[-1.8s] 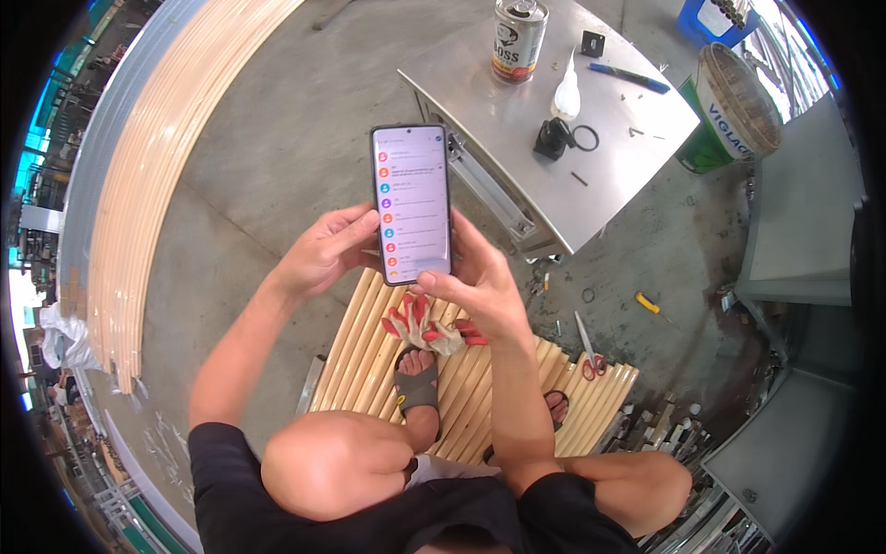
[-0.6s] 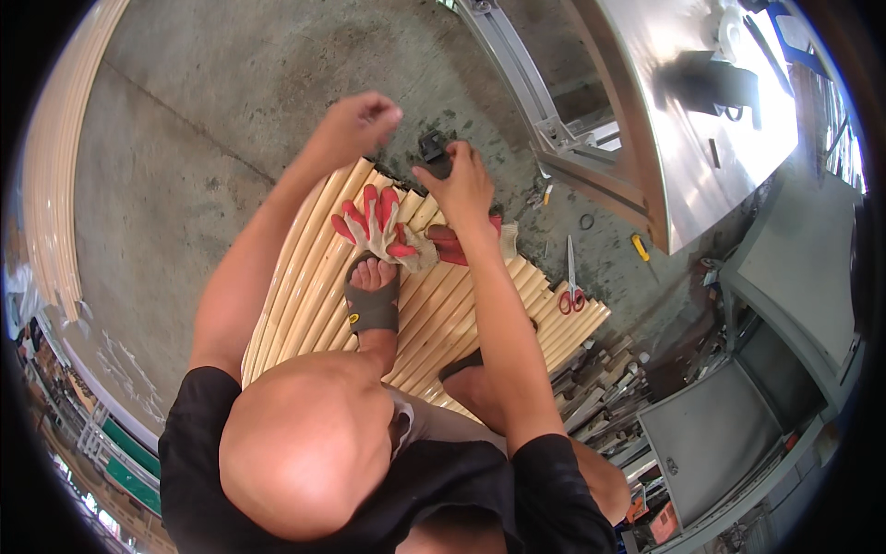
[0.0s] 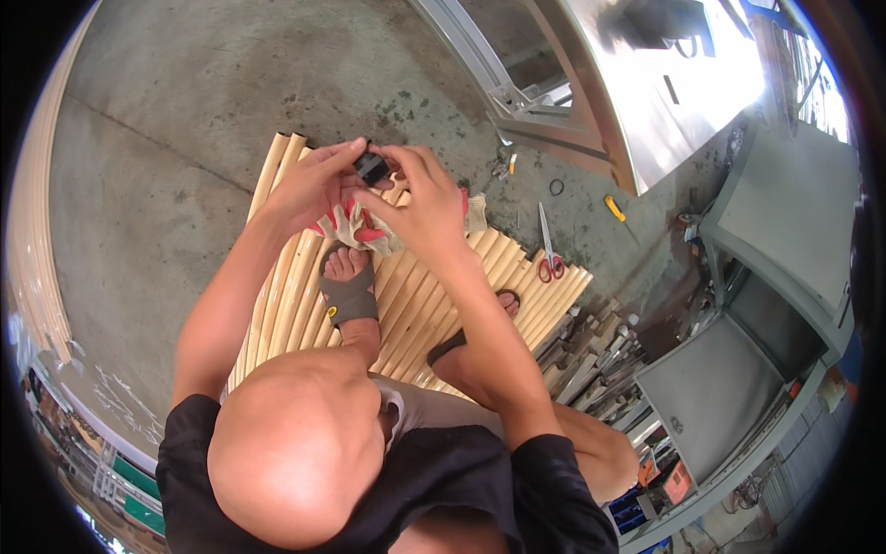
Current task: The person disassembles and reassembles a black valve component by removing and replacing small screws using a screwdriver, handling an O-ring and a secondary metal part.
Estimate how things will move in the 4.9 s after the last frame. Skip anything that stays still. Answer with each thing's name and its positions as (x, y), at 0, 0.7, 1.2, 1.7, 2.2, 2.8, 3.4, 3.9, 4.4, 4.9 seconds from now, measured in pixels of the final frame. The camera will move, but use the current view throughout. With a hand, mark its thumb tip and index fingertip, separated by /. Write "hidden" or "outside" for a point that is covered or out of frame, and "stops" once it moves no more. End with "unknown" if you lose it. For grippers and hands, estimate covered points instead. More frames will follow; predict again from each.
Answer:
black square valve component: (371, 168) (376, 166) (357, 143) (347, 150) (362, 133) (363, 131) (350, 125) (349, 129) (349, 134) (345, 136)
screwdriver with yellow and red handle: hidden (458, 288) (463, 287) (454, 270) (458, 223) (419, 178) (404, 173) (399, 176) (392, 181) (379, 179)
left hand: (359, 138)/(381, 153) (360, 140)/(390, 156) (342, 119)/(372, 132) (333, 129)/(361, 139) (337, 108)/(373, 121) (336, 104)/(378, 116) (327, 100)/(363, 110) (329, 105)/(365, 113) (324, 110)/(360, 115) (322, 109)/(360, 116)
right hand: (371, 192)/(390, 155) (484, 253)/(499, 254) (456, 289)/(469, 287) (447, 250)/(444, 262) (443, 220)/(448, 212) (409, 179)/(409, 161) (394, 182)/(421, 181) (400, 181)/(413, 203) (391, 193)/(402, 209) (379, 179)/(391, 204)

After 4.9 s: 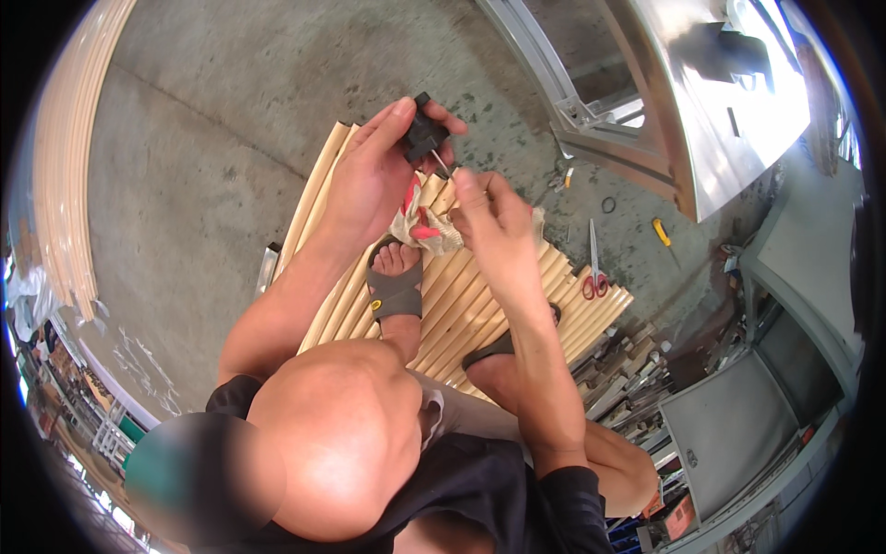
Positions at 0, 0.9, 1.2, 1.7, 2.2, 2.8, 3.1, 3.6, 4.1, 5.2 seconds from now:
black square valve component: (422, 133) (425, 142) (428, 142) (427, 145) (454, 176) (452, 178) (452, 183) (461, 223) (489, 191) (508, 212)
screwdriver with yellow and red handle: (451, 179) (444, 204) (439, 181) (440, 177) (466, 211) (467, 208) (463, 213) (521, 202) (543, 193) hidden
left hand: (400, 103)/(438, 114) (407, 115)/(434, 125) (411, 117)/(436, 126) (409, 113)/(438, 122) (427, 137)/(468, 153) (430, 143)/(467, 160) (426, 145)/(467, 168) (480, 194)/(482, 190) (478, 218)/(482, 168) (514, 244)/(531, 186)
right hand: (452, 179)/(459, 204) (444, 180)/(436, 200) (438, 180)/(446, 188) (435, 189)/(448, 184) (475, 208)/(461, 234) (467, 206)/(454, 228) (475, 209)/(466, 244) (493, 199)/(486, 197) (516, 190)/(505, 190) (519, 204)/(509, 186)

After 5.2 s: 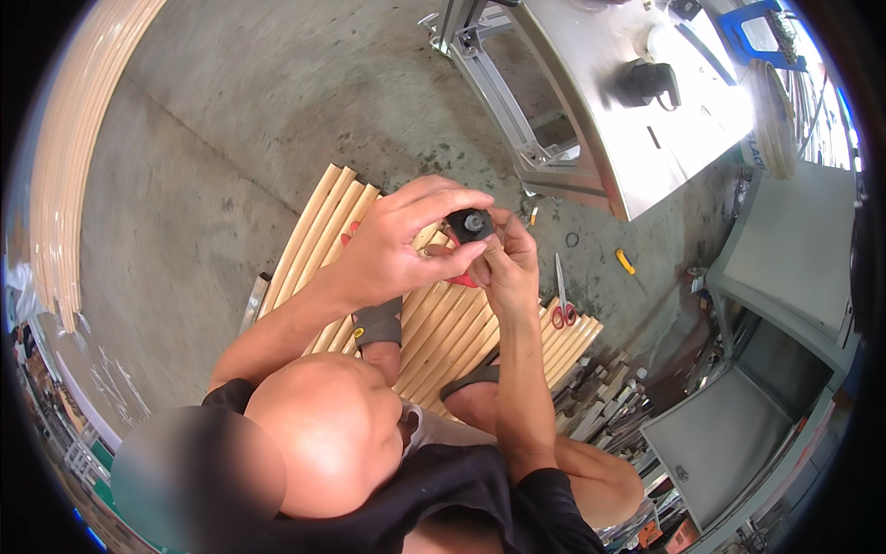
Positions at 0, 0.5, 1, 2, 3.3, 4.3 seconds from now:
black square valve component: (469, 224) (472, 226) (471, 216) (471, 215) (476, 221) (443, 209)
screwdriver with yellow and red handle: hidden (484, 263) hidden hidden (491, 243) hidden
left hand: (475, 251)/(486, 202) (475, 249)/(493, 202) (474, 245)/(482, 191) (472, 245)/(486, 190) (470, 252)/(484, 196) (433, 229)/(453, 192)
right hand: (481, 227)/(473, 214) (482, 231)/(472, 215) (479, 230)/(464, 220) (484, 228)/(459, 217) (466, 239)/(473, 210) (430, 316)/(437, 308)

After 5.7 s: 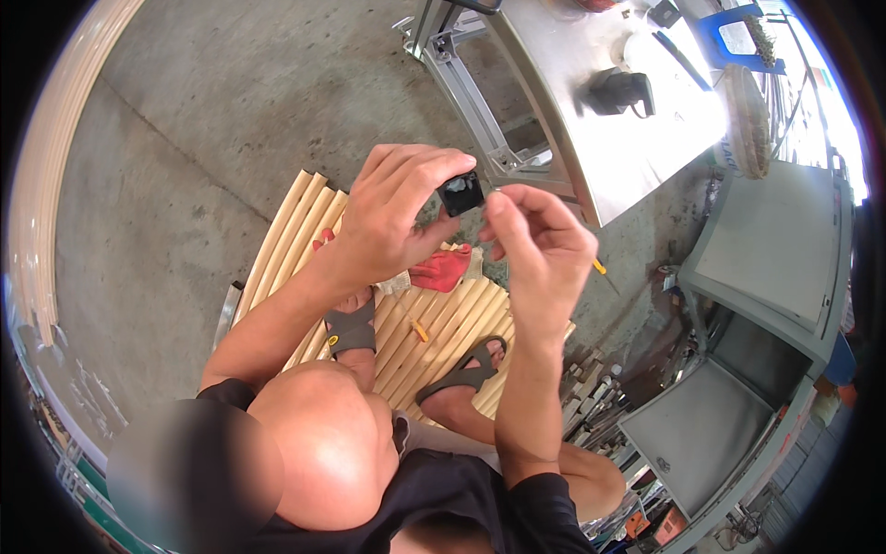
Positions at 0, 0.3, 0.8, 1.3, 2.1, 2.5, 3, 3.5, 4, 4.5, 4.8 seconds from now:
black square valve component: (461, 191) (455, 185) (450, 177) (445, 175) (442, 178) (442, 179) (441, 178) (442, 182) (437, 180) (436, 188) (434, 181)
left hand: (449, 208)/(470, 160) (434, 200)/(462, 154) (434, 198)/(456, 149) (431, 190)/(453, 147) (439, 200)/(446, 151) (439, 197)/(445, 152) (433, 201)/(444, 153) (436, 201)/(447, 158) (432, 197)/(441, 158) (433, 200)/(443, 162) (424, 186)/(439, 161)
right hand: (496, 200)/(495, 193) (461, 195)/(463, 188) (457, 186)/(460, 182) (455, 178)/(450, 180) (471, 180)/(477, 169) (455, 178)/(457, 169) (449, 179)/(453, 171) (449, 184)/(455, 172) (457, 186)/(466, 182) (448, 187)/(455, 192) (443, 190)/(447, 184)

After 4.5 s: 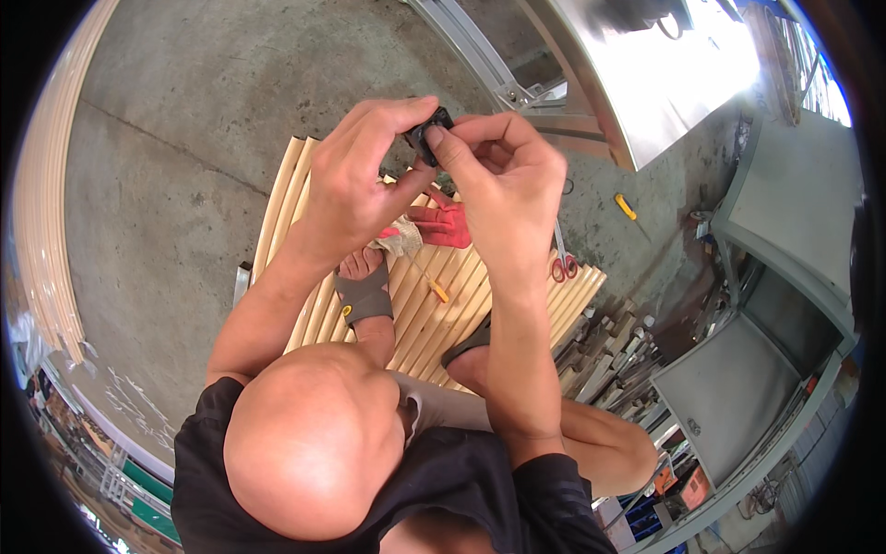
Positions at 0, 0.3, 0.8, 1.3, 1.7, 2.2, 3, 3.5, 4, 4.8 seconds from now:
black square valve component: (429, 136) (426, 127) (433, 125) (433, 129) (433, 136) (436, 132) (433, 128) (420, 117) (426, 123) (447, 142)
small metal pin: hidden hidden hidden hidden hidden hidden (507, 137) (458, 129) (472, 126) (501, 144)
left hand: (429, 150)/(432, 104) (418, 135)/(427, 103) (423, 142)/(434, 98) (426, 140)/(441, 100) (427, 142)/(438, 102) (425, 144)/(445, 104) (427, 142)/(434, 93) (427, 144)/(408, 83) (434, 153)/(414, 83) (426, 160)/(448, 98)
right hand: (443, 134)/(453, 138) (437, 138)/(443, 130) (447, 132)/(450, 120) (452, 132)/(451, 124) (458, 140)/(456, 129) (449, 142)/(452, 135) (488, 147)/(493, 138) (460, 148)/(468, 124) (475, 148)/(480, 127) (495, 160)/(504, 141)

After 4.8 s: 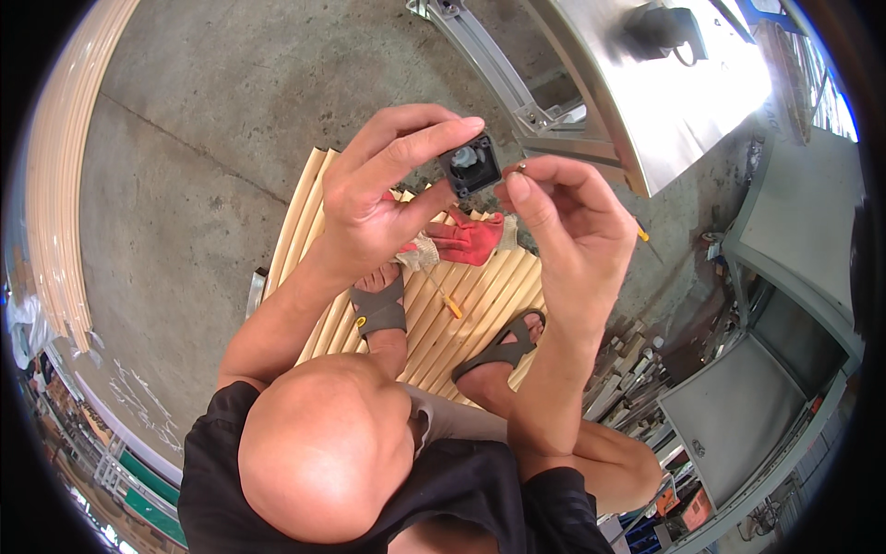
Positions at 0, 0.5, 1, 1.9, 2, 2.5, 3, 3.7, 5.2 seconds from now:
black square valve component: (469, 165) (470, 168) (481, 184) (483, 185) (483, 182) (486, 179) (482, 179) (464, 179) (466, 184)
small metal pin: (521, 168) hidden hidden (559, 177) (549, 187) (518, 167) (492, 173) hidden hidden
left hand: (447, 180)/(472, 122) (459, 192)/(474, 125) (464, 202)/(487, 142) (457, 198)/(494, 148) (458, 195)/(494, 144) (460, 191)/(498, 143) (459, 194)/(498, 145) (441, 197)/(482, 141) (451, 201)/(483, 151)
right hand: (515, 184)/(523, 165) (475, 179)/(466, 151) (474, 197)/(447, 169) (553, 187)/(561, 160) (546, 198)/(557, 177) (511, 185)/(518, 162) (502, 187)/(504, 166) (485, 192)/(489, 176) (478, 184)/(486, 172)

